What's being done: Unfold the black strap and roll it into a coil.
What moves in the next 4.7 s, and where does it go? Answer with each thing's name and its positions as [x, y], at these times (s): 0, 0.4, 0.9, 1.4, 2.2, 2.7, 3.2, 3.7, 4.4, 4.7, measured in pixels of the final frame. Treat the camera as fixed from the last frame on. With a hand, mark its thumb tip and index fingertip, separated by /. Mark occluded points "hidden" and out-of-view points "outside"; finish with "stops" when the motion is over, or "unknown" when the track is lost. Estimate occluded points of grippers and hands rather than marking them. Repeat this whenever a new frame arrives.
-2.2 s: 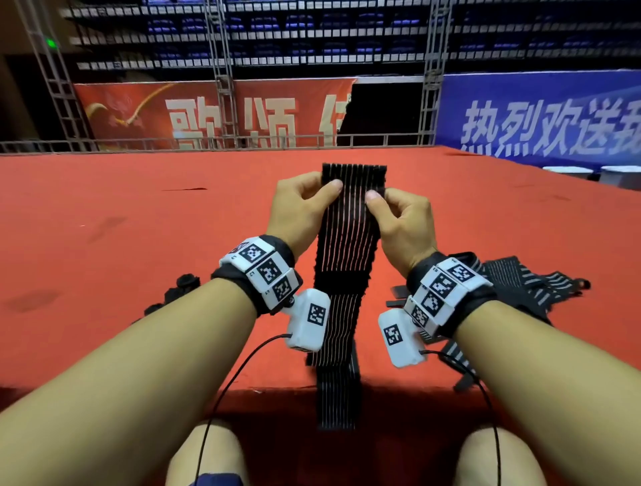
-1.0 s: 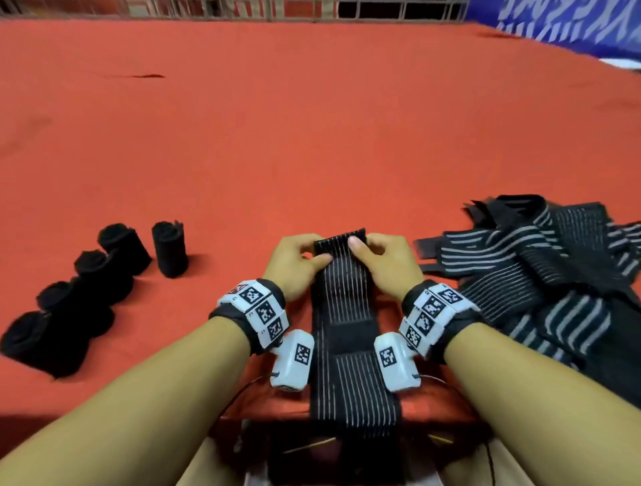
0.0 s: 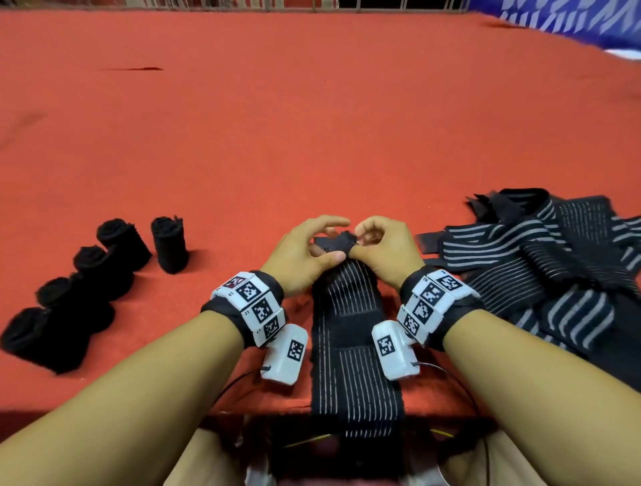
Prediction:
black strap with thin white stripes: [351, 331] [355, 334] [405, 361] [427, 396] hidden [369, 396] [346, 336] [342, 330] [343, 344] [343, 349]
left hand: [345, 257]/[353, 231] [346, 214]/[339, 213] [408, 154]/[380, 199] [429, 114]/[390, 192] unknown
right hand: [341, 248]/[354, 241] [355, 205]/[364, 210] [435, 171]/[447, 179] [468, 142]/[486, 148] unknown

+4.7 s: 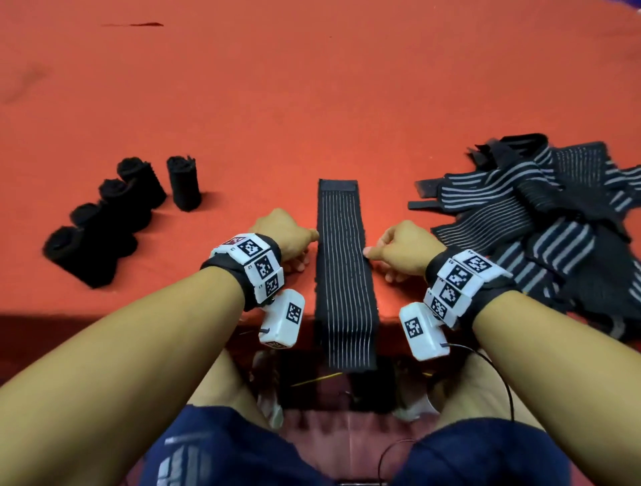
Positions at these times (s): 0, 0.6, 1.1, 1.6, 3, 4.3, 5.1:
black strap with thin white stripes: [345, 273] [344, 284] [346, 259] [341, 236] stops
left hand: [321, 230]/[308, 251] [342, 299]/[318, 299] [327, 249]/[307, 225] [335, 252]/[309, 225] [334, 253]/[336, 245] [342, 262]/[342, 250] [352, 273]/[345, 251]
right hand: [361, 250]/[379, 263] [355, 287]/[377, 301] [356, 271]/[369, 245] [344, 265]/[355, 236] [357, 264]/[368, 230] [354, 269]/[355, 256] [359, 262]/[355, 253]

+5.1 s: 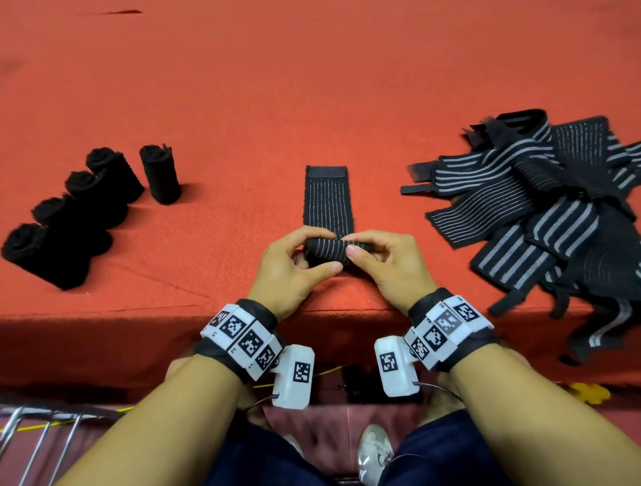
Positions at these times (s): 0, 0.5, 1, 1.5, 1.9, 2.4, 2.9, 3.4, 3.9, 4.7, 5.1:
black strap with thin white stripes: [329, 222] [328, 219] [328, 221] [331, 227] [332, 230] [331, 229] [333, 231] [334, 231] [337, 234] [337, 240] [334, 246]
left hand: [341, 264]/[333, 239] [335, 250]/[327, 257] [332, 254]/[329, 245] [340, 267]/[334, 238] [338, 260]/[332, 238] [340, 260]/[334, 245] [343, 262]/[333, 240] [344, 250]/[332, 236] [336, 243]/[334, 244] [338, 242]/[334, 234] [343, 252]/[334, 229]
right hand: [349, 251]/[344, 241] [345, 255]/[343, 241] [342, 254]/[342, 241] [349, 246]/[345, 244] [347, 249]/[343, 239] [348, 245]/[343, 239] [350, 242]/[343, 238] [349, 243]/[348, 237] [344, 254]/[342, 235] [346, 247]/[340, 230] [350, 230]/[347, 238]

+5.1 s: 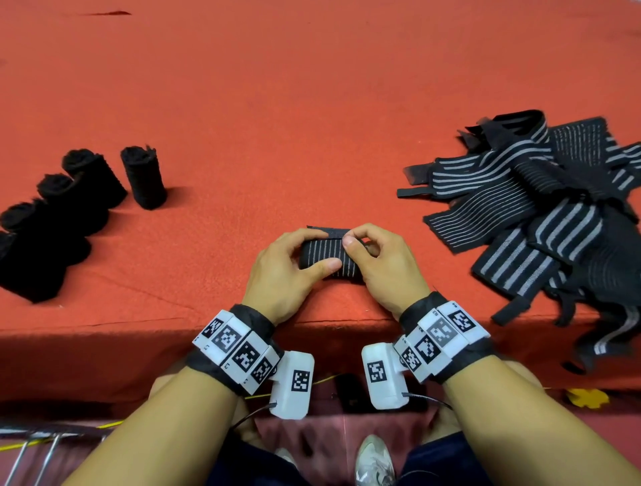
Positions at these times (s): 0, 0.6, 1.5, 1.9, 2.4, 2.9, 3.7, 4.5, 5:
black strap with thin white stripes: [330, 253] [328, 255] [328, 253] [331, 252] [314, 233] [194, 238] [113, 203] [120, 206] [120, 206]
left hand: [339, 259]/[329, 235] [336, 268]/[328, 234] [339, 253]/[325, 236] [340, 257]/[326, 251] [325, 245]/[305, 242] [213, 267]/[185, 220] [147, 240]/[113, 200] [138, 244]/[115, 217] [376, 181]/[377, 171]
right hand: [346, 235]/[343, 244] [347, 237]/[345, 245] [350, 235]/[339, 244] [345, 243]/[342, 261] [327, 232]/[347, 222] [210, 260]/[197, 234] [147, 231]/[122, 195] [150, 227]/[137, 200] [386, 169]/[384, 155]

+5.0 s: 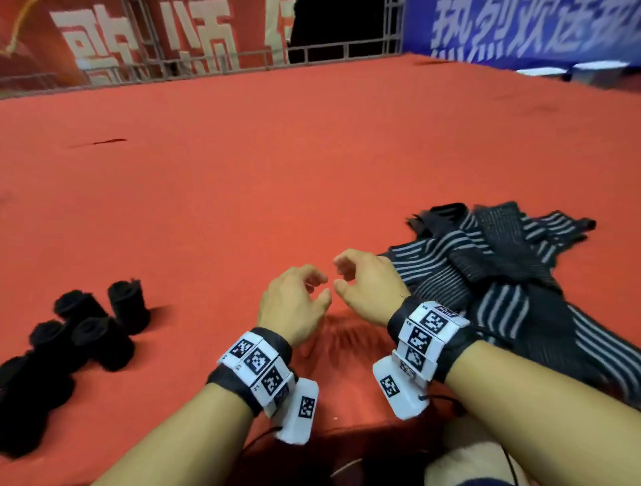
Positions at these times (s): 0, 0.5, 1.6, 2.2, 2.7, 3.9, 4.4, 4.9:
black strap with thin white stripes: hidden [459, 284] [342, 286] [326, 295] [279, 287] [305, 312] [299, 368] [320, 482]
left hand: [329, 291]/[328, 284] [449, 316]/[424, 278] [322, 301]/[326, 235] [327, 302]/[309, 266] [258, 267]/[253, 251] [296, 268]/[308, 234] [270, 236]/[286, 237] [273, 255]/[295, 248]
right hand: [336, 281]/[334, 266] [473, 292]/[470, 277] [369, 276]/[355, 267] [341, 267]/[336, 255] [315, 330]/[313, 329] [335, 240]/[332, 236] [330, 231]/[336, 219] [331, 247]/[336, 241]

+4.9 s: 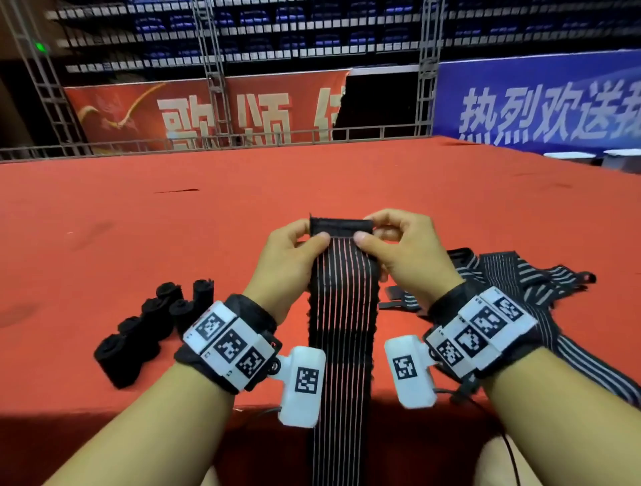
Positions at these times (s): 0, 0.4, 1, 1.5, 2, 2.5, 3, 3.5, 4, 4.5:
black strap with thin white stripes: [343, 336] [341, 337] [342, 356] [342, 360] [347, 323] stops
black strap with thin white stripes: [511, 286] [511, 286] [511, 286] [511, 286] [511, 286] [511, 286] [529, 309] [529, 289] [475, 246] [414, 290]
left hand: [325, 237]/[337, 233] [328, 290]/[333, 290] [336, 310]/[327, 289] [328, 316]/[331, 305] [354, 312]/[351, 297] [532, 360]/[531, 349] [534, 354]/[537, 356] [530, 317]/[525, 291] [451, 237]/[460, 231] [358, 284]/[402, 284]
right hand: [357, 236]/[360, 231] [347, 288]/[354, 290] [339, 315]/[340, 292] [341, 319]/[340, 311] [358, 313]/[359, 299] [535, 344]/[537, 333] [545, 366]/[543, 354] [562, 288]/[553, 282] [467, 302]/[478, 294] [448, 260]/[427, 244]

